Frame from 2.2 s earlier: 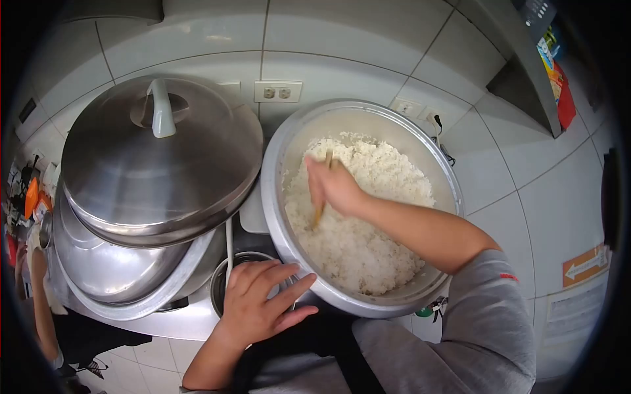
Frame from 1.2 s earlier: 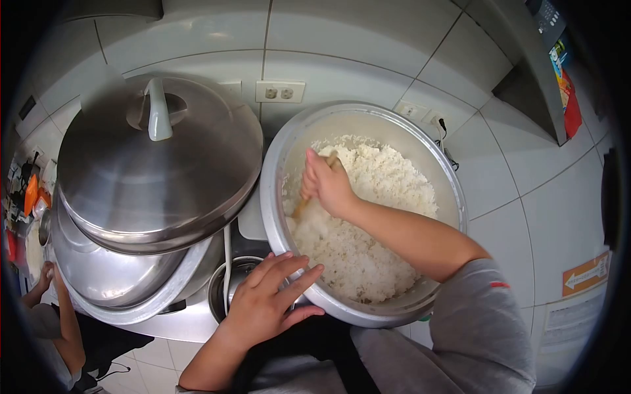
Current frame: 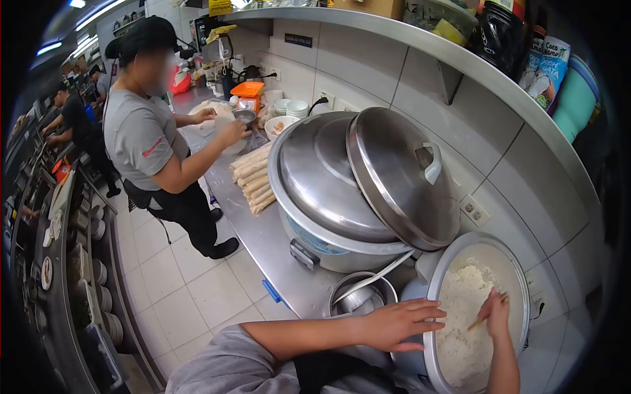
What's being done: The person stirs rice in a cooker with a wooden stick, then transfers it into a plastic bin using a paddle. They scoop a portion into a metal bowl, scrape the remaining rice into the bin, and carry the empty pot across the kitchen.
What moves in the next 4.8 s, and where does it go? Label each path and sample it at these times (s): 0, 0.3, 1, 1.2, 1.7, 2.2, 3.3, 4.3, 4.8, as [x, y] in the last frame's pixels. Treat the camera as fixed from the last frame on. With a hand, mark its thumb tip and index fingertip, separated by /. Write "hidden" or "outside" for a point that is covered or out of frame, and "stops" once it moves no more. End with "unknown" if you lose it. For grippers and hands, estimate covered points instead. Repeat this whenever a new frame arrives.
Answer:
wooden chopsticks: [487, 312] [466, 327] [490, 310] [477, 343] [487, 320] [483, 289] [481, 273] [487, 264] [517, 277]
left hand: [420, 345]/[446, 322] [419, 350]/[441, 328] [420, 374]/[447, 344] outside/[459, 368] [445, 292]/[459, 283] [442, 291]/[456, 279] [444, 293]/[459, 282] [439, 318]/[455, 282] [430, 331]/[453, 297]
right hand: [494, 286]/[490, 307] [475, 296]/[475, 317] [514, 281]/[506, 297] [480, 319]/[479, 337] [497, 289]/[493, 311] [499, 259]/[491, 280] [496, 252]/[481, 271] [505, 250]/[494, 258] [534, 261]/[523, 271]

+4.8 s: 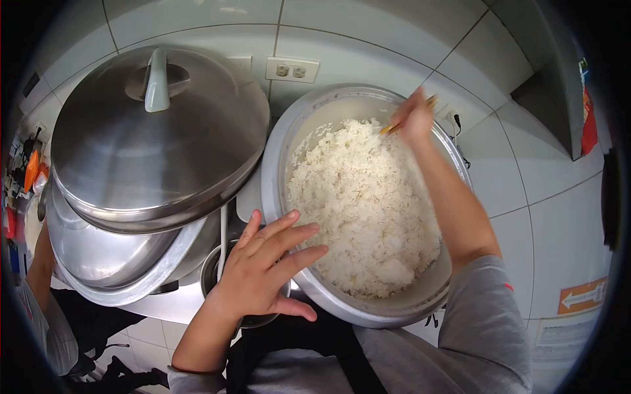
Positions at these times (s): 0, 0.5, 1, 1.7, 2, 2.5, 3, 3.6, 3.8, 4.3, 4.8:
wooden chopsticks: [407, 116] [407, 114] [424, 160] [363, 247] [350, 240] [352, 219] [382, 117] [398, 109] [361, 140] [343, 188] [341, 199]
left hand: [320, 311]/[317, 242] [315, 315]/[307, 246] [308, 275]/[308, 260] [314, 281]/[307, 261] [313, 282]/[301, 261] [305, 293]/[282, 250] [350, 311]/[344, 297] [331, 282]/[303, 231] [319, 270]/[294, 213] [293, 249]/[296, 209] [293, 236]/[306, 208]
right hand: [420, 86]/[411, 106] [418, 84]/[410, 102] [448, 111]/[447, 144] [341, 211]/[361, 242] [325, 214]/[351, 242] [345, 186]/[362, 220] [411, 83]/[392, 101] [417, 77]/[395, 102] [377, 106]/[357, 132] [348, 145]/[338, 189] [345, 141]/[345, 183]

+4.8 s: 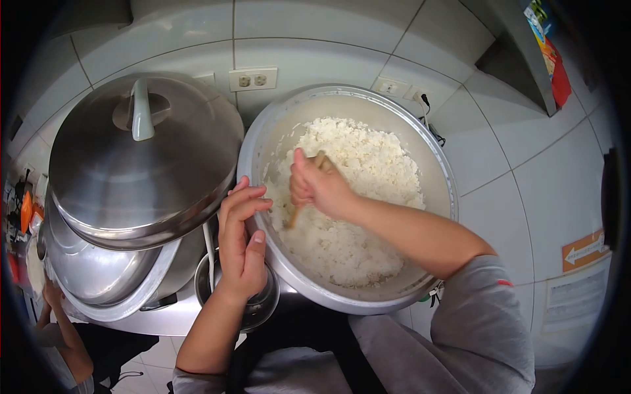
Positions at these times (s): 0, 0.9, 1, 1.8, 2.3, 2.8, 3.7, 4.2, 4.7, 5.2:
wooden chopsticks: [306, 189] [346, 149] [318, 178] [370, 129] [334, 187] [320, 163] [388, 157] [381, 107] [341, 105] [331, 164]
left hand: [260, 227]/[267, 200] [256, 230]/[260, 199] [295, 254]/[284, 224] [287, 283]/[281, 236] [276, 275]/[274, 235] [279, 272]/[275, 233] [299, 300]/[288, 256] [371, 334]/[360, 308] [265, 238]/[268, 221] [253, 244]/[262, 223]
right hand: [300, 135]/[308, 174] [327, 113]/[341, 159] [313, 140]/[315, 183] [397, 79]/[389, 109] [333, 140]/[347, 173] [335, 122]/[334, 155] [383, 110]/[401, 151] [410, 70]/[393, 93] [353, 62]/[345, 96] [326, 111]/[339, 148]

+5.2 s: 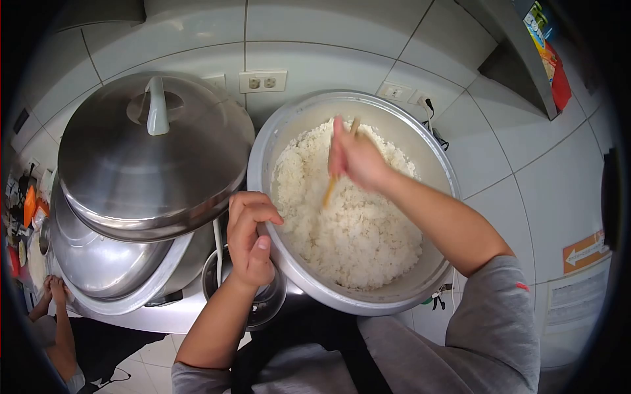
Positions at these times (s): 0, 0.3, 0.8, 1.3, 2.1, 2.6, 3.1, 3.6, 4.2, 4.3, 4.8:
wooden chopsticks: [340, 164] [322, 161] [317, 176] [330, 202] [320, 183] [323, 143] [357, 103] [390, 116] [355, 116] [325, 148] [347, 178]
left hand: [268, 236]/[276, 217] [266, 237]/[274, 217] [265, 236]/[275, 217] [262, 236]/[272, 214] [266, 238]/[273, 216] [286, 236]/[284, 225] [265, 235]/[271, 223] [264, 233]/[276, 220] [267, 236]/[276, 222] [266, 234]/[274, 223] [304, 294]/[307, 254]
right hand: [336, 113]/[347, 148] [323, 123]/[327, 156] [308, 147]/[317, 181] [323, 156]/[339, 188] [300, 165]/[326, 191] [311, 115]/[324, 144] [375, 57]/[367, 85] [418, 77]/[408, 98] [364, 77]/[358, 106] [330, 111]/[325, 139] [335, 137]/[349, 172]

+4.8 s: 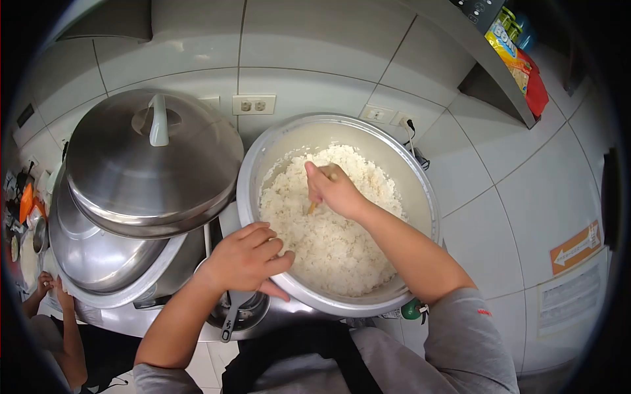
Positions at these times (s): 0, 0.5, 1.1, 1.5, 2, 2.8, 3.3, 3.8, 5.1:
wooden chopsticks: [323, 190] [397, 224] [309, 164] [334, 140] [321, 140] [339, 152] [319, 193] [385, 175] [400, 228]
left hand: [284, 293]/[286, 255] [391, 326]/[379, 301] [264, 232]/[260, 214] [262, 233]/[261, 218] [262, 237]/[262, 219] [260, 239]/[261, 220] [258, 239]/[258, 223] [261, 238]/[261, 222] [270, 241]/[268, 225]
right hand: [313, 154]/[326, 185] [412, 183]/[406, 212] [311, 131]/[305, 157] [339, 106]/[332, 129] [345, 105]/[330, 118] [344, 110]/[340, 134] [309, 154]/[317, 183] [413, 125]/[409, 157] [425, 188]/[411, 228]

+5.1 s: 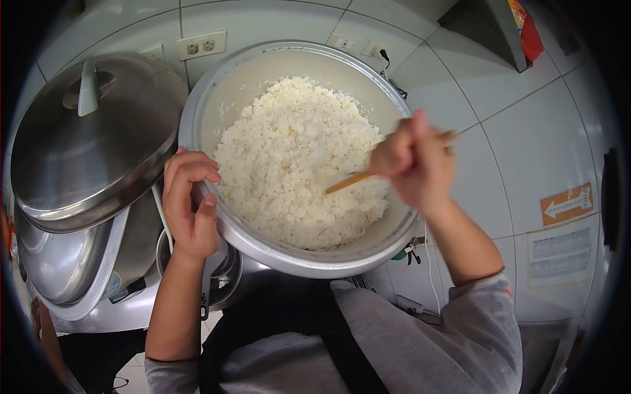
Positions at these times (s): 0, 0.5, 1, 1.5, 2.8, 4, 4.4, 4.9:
wooden chopsticks: [390, 164] [376, 175] [342, 128] [412, 207] [270, 338] [213, 295] hidden hidden
large white rice paddle: [164, 219] [164, 219] [164, 219] [164, 219] [164, 219] [168, 231] [189, 312] [251, 301]
left hand: [218, 198]/[214, 176] [211, 199]/[208, 178] [213, 203]/[211, 181] [192, 269]/[191, 264] [210, 320]/[204, 301] [172, 241]/[173, 225] [199, 306]/[196, 289] [254, 326]/[260, 326]
right hand: [422, 110]/[405, 163] [368, 124]/[374, 152] [346, 86]/[349, 116] [439, 193]/[430, 195] [291, 389]/[282, 354] [214, 280]/[202, 254] [192, 351]/[166, 307] [353, 345]/[343, 325]

